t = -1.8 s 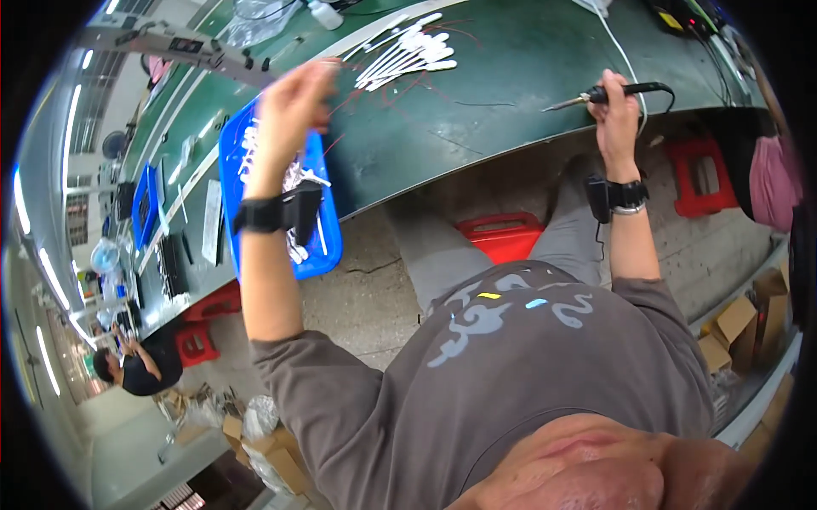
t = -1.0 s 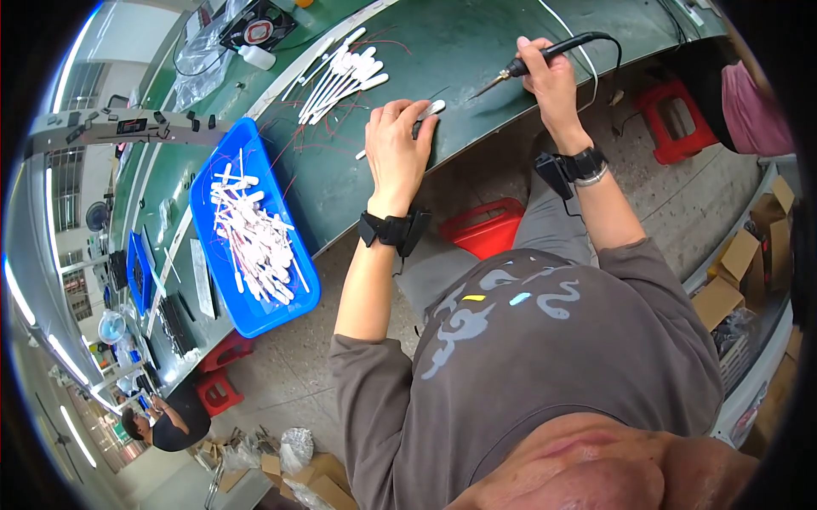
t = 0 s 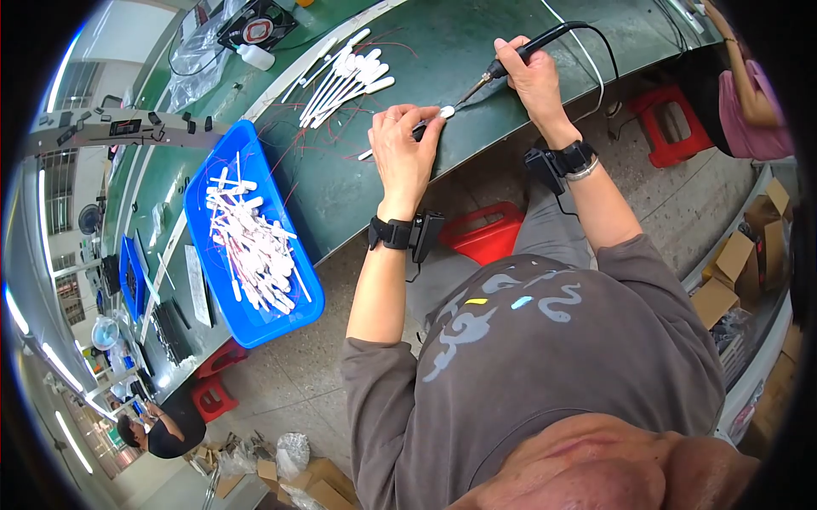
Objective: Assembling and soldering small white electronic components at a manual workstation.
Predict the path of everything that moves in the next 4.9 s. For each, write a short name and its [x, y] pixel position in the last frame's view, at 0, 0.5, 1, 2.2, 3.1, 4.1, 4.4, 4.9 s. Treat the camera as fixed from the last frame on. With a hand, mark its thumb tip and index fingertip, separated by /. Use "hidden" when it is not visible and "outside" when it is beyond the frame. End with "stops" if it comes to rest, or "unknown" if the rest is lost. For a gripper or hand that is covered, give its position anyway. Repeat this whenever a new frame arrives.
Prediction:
black soldering iron: [502, 66] [500, 68] [499, 67] [525, 57] [517, 59] stops
white stick component with wires: [410, 131] [409, 131] hidden [374, 114] stops
white stick component with wires: hidden hidden hidden hidden [219, 227] [385, 136] [320, 142] [129, 161]
right hand: [496, 43]/[504, 62] [495, 44]/[504, 63] [494, 46]/[504, 63] [525, 34]/[522, 46] [520, 35]/[518, 48] stops

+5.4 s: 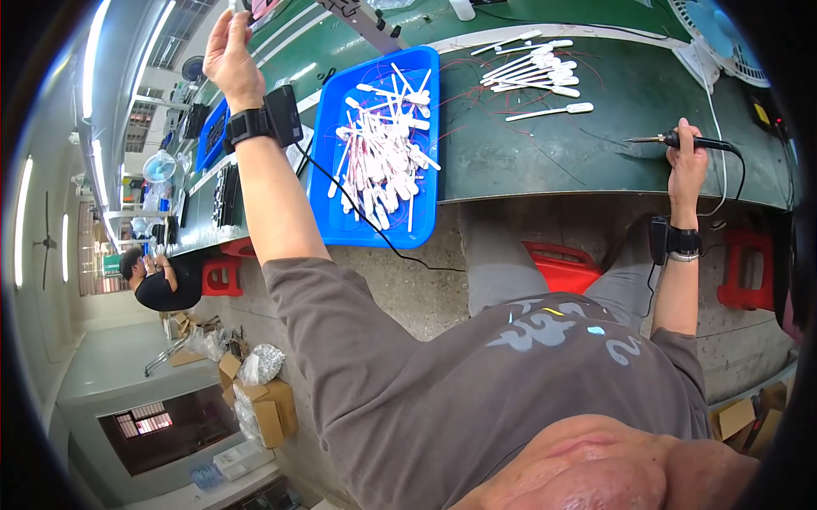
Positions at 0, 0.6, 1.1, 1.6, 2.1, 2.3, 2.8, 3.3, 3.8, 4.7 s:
white stick component with wires: [237, 6] [540, 120] [572, 152] [572, 153] [572, 153] [573, 152] [572, 153] [573, 152] [549, 112] [547, 91]
left hand: [238, 20]/[231, 12] [575, 130]/[578, 115] [600, 161]/[600, 147] [599, 159]/[597, 148] [600, 160]/[597, 149] [600, 160]/[597, 149] [600, 161]/[598, 150] [600, 160]/[598, 149] [578, 115]/[574, 101] [500, 101]/[499, 91]

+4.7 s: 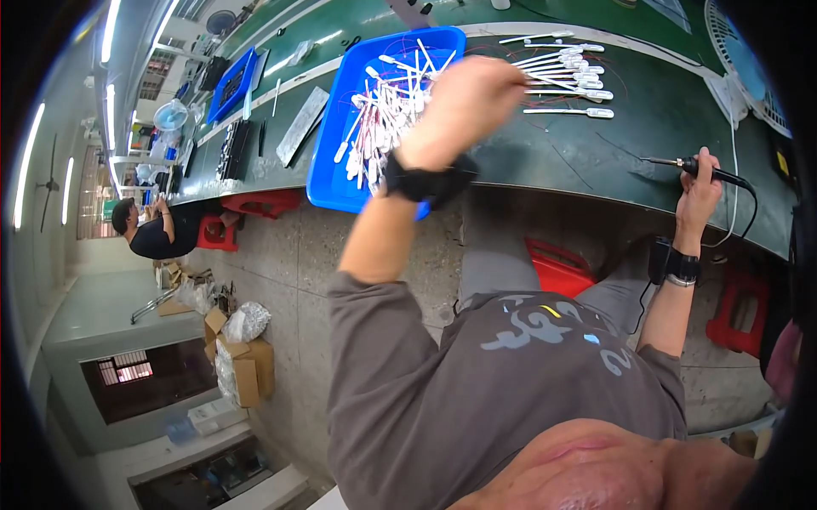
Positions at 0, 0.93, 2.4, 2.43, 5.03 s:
white stick component with wires: hidden hidden [520, 84] [547, 108] [590, 144]
left hand: [519, 92]/[520, 82] [408, 96]/[418, 91] [512, 90]/[513, 73] [547, 120]/[550, 103] [596, 144]/[597, 140]

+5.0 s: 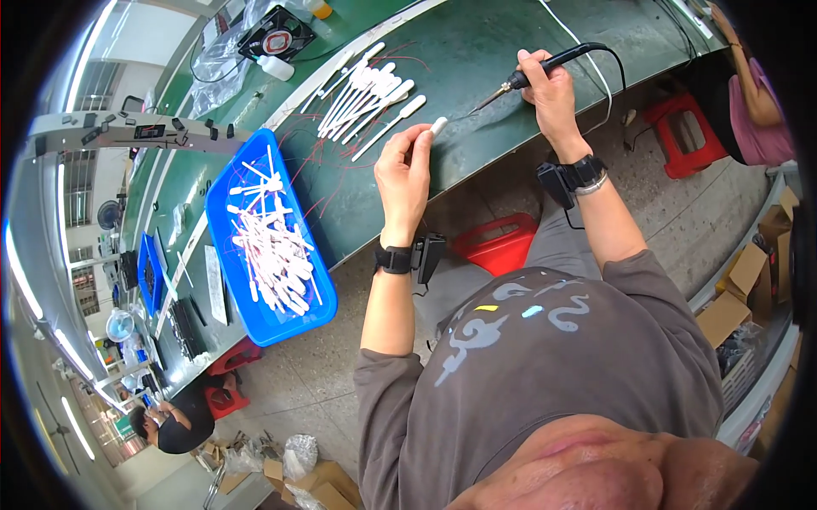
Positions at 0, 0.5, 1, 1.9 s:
white stick component with wires: [421, 140] [423, 150] [423, 164] [410, 146]
left hand: [426, 135]/[426, 130] [434, 143]/[432, 135] [447, 156]/[447, 148] [436, 131]/[435, 125]
right hand: [520, 54]/[525, 70] [520, 56]/[524, 73] [505, 62]/[513, 81] [509, 59]/[517, 78]

